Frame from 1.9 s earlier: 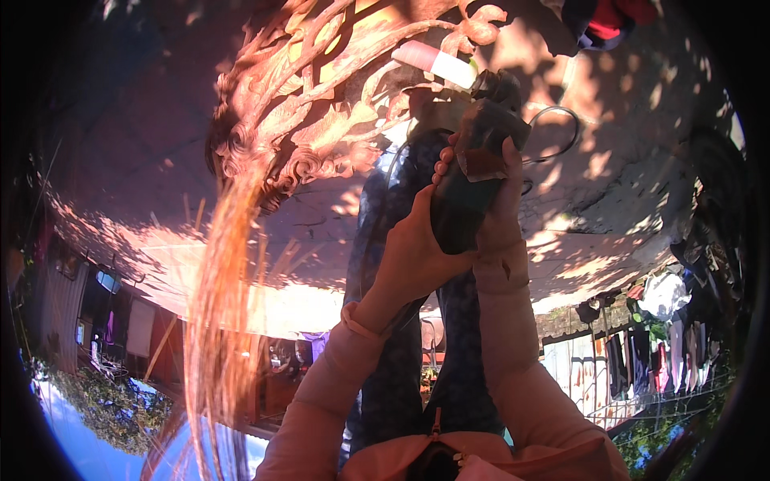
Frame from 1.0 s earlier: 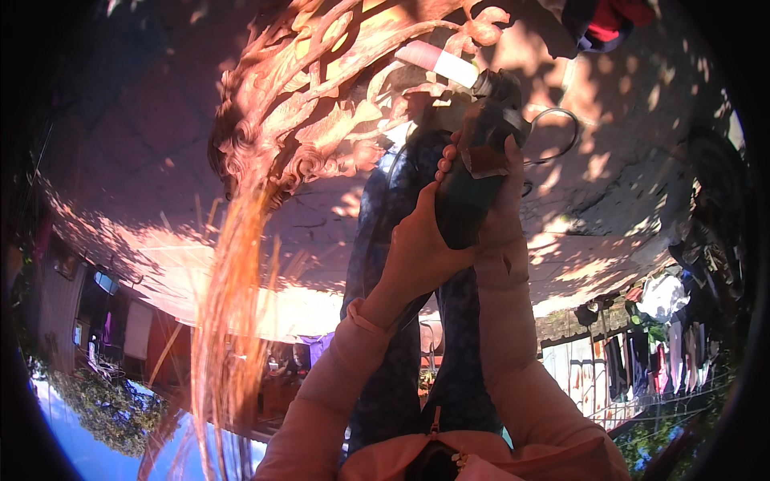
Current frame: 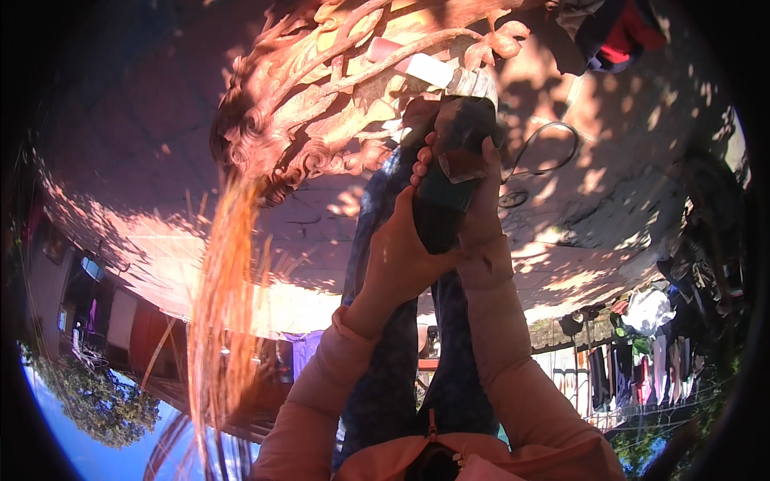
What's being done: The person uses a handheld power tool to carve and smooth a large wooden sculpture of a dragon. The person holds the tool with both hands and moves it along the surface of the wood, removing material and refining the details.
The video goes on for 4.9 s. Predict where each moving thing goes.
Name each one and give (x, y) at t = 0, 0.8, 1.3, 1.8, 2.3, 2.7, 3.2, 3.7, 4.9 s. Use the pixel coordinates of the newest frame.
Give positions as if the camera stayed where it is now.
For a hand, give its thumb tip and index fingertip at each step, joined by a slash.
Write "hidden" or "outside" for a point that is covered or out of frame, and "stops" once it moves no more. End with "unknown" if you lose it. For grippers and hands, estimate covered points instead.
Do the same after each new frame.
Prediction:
teal angle grinder with sanding drum: (455, 162) (474, 167) (469, 169) (465, 168) (461, 169) (453, 170) (461, 173) (471, 173) (461, 166)
small brown sandpaper piece: (462, 165) (483, 173) (478, 174) (473, 171) (466, 175) (453, 174) (468, 174) (478, 176) (473, 166)
left hand: (457, 249)/(417, 186) (470, 255)/(432, 190) (468, 255)/(430, 188) (464, 253)/(426, 189) (460, 256)/(423, 192) (448, 257)/(414, 191) (461, 256)/(424, 191) (466, 255)/(432, 191) (455, 249)/(418, 181)
right hand: (492, 134)/(432, 136) (508, 142)/(451, 143) (504, 145)/(447, 144) (503, 145)/(445, 143) (500, 149)/(442, 148) (490, 147)/(433, 147) (504, 149)/(442, 144) (510, 150)/(451, 144) (503, 141)/(441, 135)

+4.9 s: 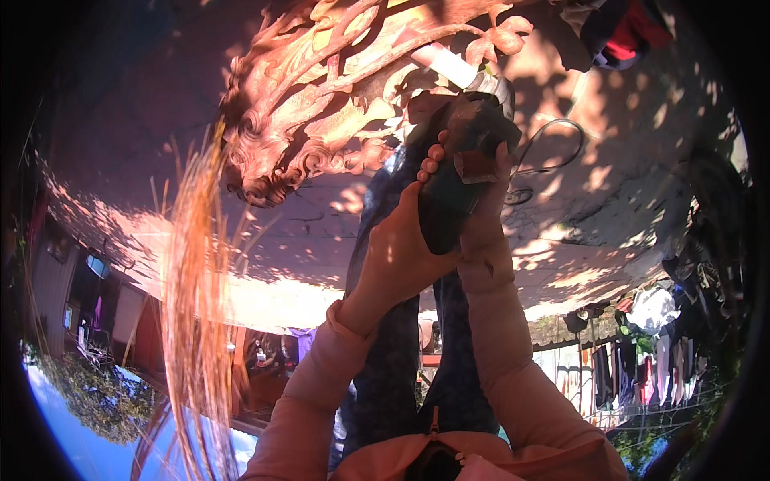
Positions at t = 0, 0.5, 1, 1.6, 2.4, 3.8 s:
teal angle grinder with sanding drum: (463, 166) (442, 160) (439, 158) (447, 159) (449, 162) (572, 261)
small brown sandpaper piece: (475, 166) (450, 163) (444, 163) (450, 163) (455, 166) (575, 271)
left hand: (457, 250)/(420, 180) (439, 251)/(403, 184) (434, 247)/(405, 174) (434, 249)/(408, 178) (435, 253)/(404, 185) (509, 343)/(511, 249)
right hand: (506, 140)/(443, 134) (487, 131)/(422, 134) (480, 134)/(415, 137) (486, 141)/(430, 137) (493, 147)/(439, 138) (614, 299)/(573, 216)

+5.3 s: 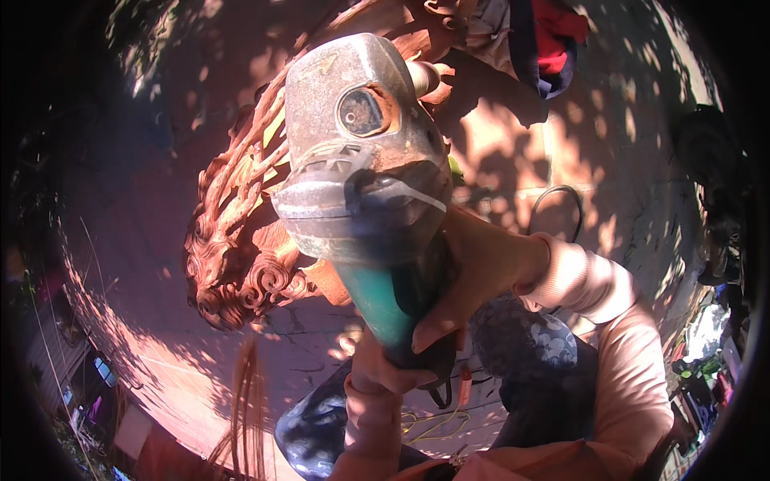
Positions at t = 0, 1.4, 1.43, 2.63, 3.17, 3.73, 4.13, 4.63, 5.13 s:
teal angle grinder with sanding drum: (379, 247) (307, 247) (310, 245) (307, 238) (313, 238) (329, 238) (323, 239) (320, 236) (333, 239)
left hand: (437, 375)/(446, 293) (381, 283)/(357, 271) (381, 282)/(357, 271) (379, 272)/(350, 260) (381, 269)/(349, 258) (392, 274)/(358, 259) (387, 276)/(351, 259) (384, 274)/(351, 257) (394, 274)/(357, 261)
right hand: (419, 351)/(364, 264) (327, 296)/(312, 244) (328, 296)/(316, 243) (334, 281)/(307, 232) (339, 286)/(309, 222) (343, 283)/(318, 218) (335, 283)/(316, 210) (328, 282)/(315, 214) (352, 294)/(321, 217)

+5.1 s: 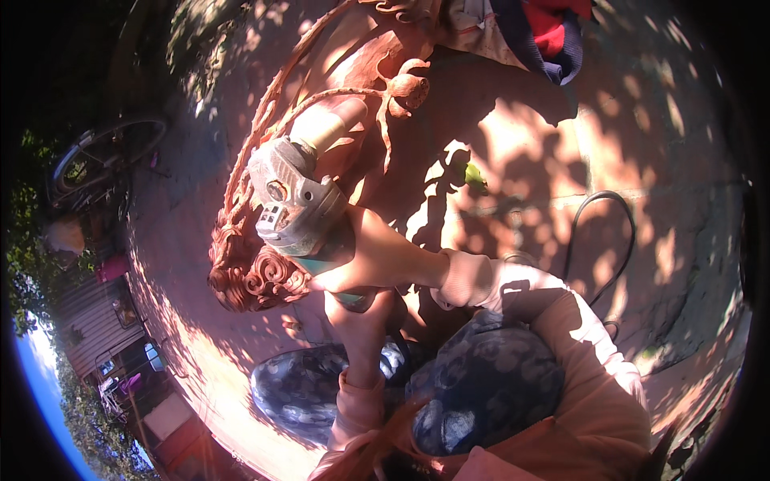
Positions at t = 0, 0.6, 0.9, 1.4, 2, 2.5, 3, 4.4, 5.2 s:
teal angle grinder with sanding drum: (315, 237) (508, 163) (525, 168) (492, 176) (470, 150) (436, 130) (447, 122) (511, 146) (577, 177)
small brown sandpaper piece: hidden (518, 168) (557, 184) (528, 179) (504, 156) (451, 107) (461, 95) (534, 156) hidden
left hand: (386, 281)/(352, 266) (490, 238)/(446, 177) (519, 259)/(469, 193) (500, 260)/(446, 193) (489, 243)/(433, 180) (467, 209)/(438, 173) (478, 199)/(446, 170) (506, 249)/(467, 176) (562, 263)/(537, 204)
right hand: (315, 285)/(299, 215) (599, 169)/(483, 109) (603, 158)/(496, 120) (572, 148)/(465, 127) (531, 108)/(435, 119) (464, 60)/(408, 95) (472, 56)/(418, 89) (572, 112)/(478, 103) unknown

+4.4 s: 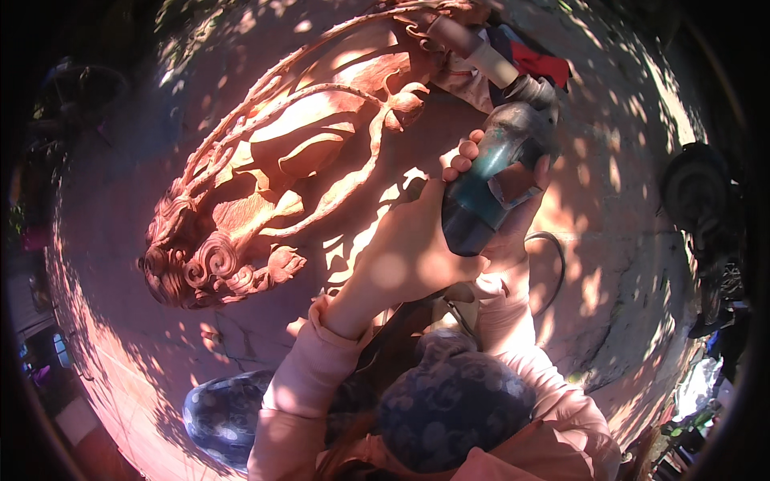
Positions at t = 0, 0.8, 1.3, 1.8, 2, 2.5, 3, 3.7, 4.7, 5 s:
teal angle grinder with sanding drum: (496, 174) (539, 209) (544, 222) (540, 222) (536, 224) (543, 218) (572, 201) (436, 155) (544, 233) (497, 219)
small brown sandpaper piece: (514, 185) hidden hidden hidden hidden hidden hidden (405, 349) (553, 264) (504, 242)
left hand: (477, 262)/(445, 196) (520, 279)/(498, 230) (525, 282)/(501, 227) (522, 289)/(504, 236) (516, 289)/(499, 237) (527, 285)/(503, 235) (562, 284)/(526, 207) (553, 388)/(476, 172) (523, 295)/(496, 253) (484, 279)/(458, 244)

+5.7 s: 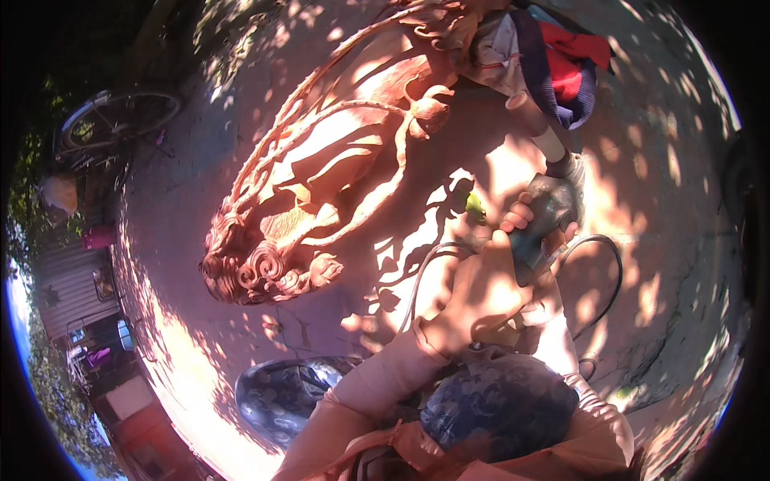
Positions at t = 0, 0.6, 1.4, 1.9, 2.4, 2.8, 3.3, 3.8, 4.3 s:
teal angle grinder with sanding drum: (541, 220) (558, 239) (539, 232) (538, 232) (554, 256) (561, 274) (516, 265) (516, 276) (510, 269)
small brown sandpaper piece: (555, 244) hidden hidden hidden hidden hidden (332, 305) stops
left hand: (532, 288)/(501, 249) (550, 294)/(519, 252) (538, 277)/(525, 242) (510, 291)/(502, 284) (362, 323)/(360, 318) (354, 308)/(345, 299) (425, 352)/(427, 301) (491, 338)/(481, 289) (489, 337)/(477, 281)
right hand: (573, 232)/(519, 207) (573, 241)/(519, 216) (567, 250)/(519, 209) (569, 242)/(526, 204) (610, 261)/(562, 207) (616, 262)/(560, 210) (579, 255)/(511, 215) (546, 265)/(507, 241) (519, 273)/(507, 250)

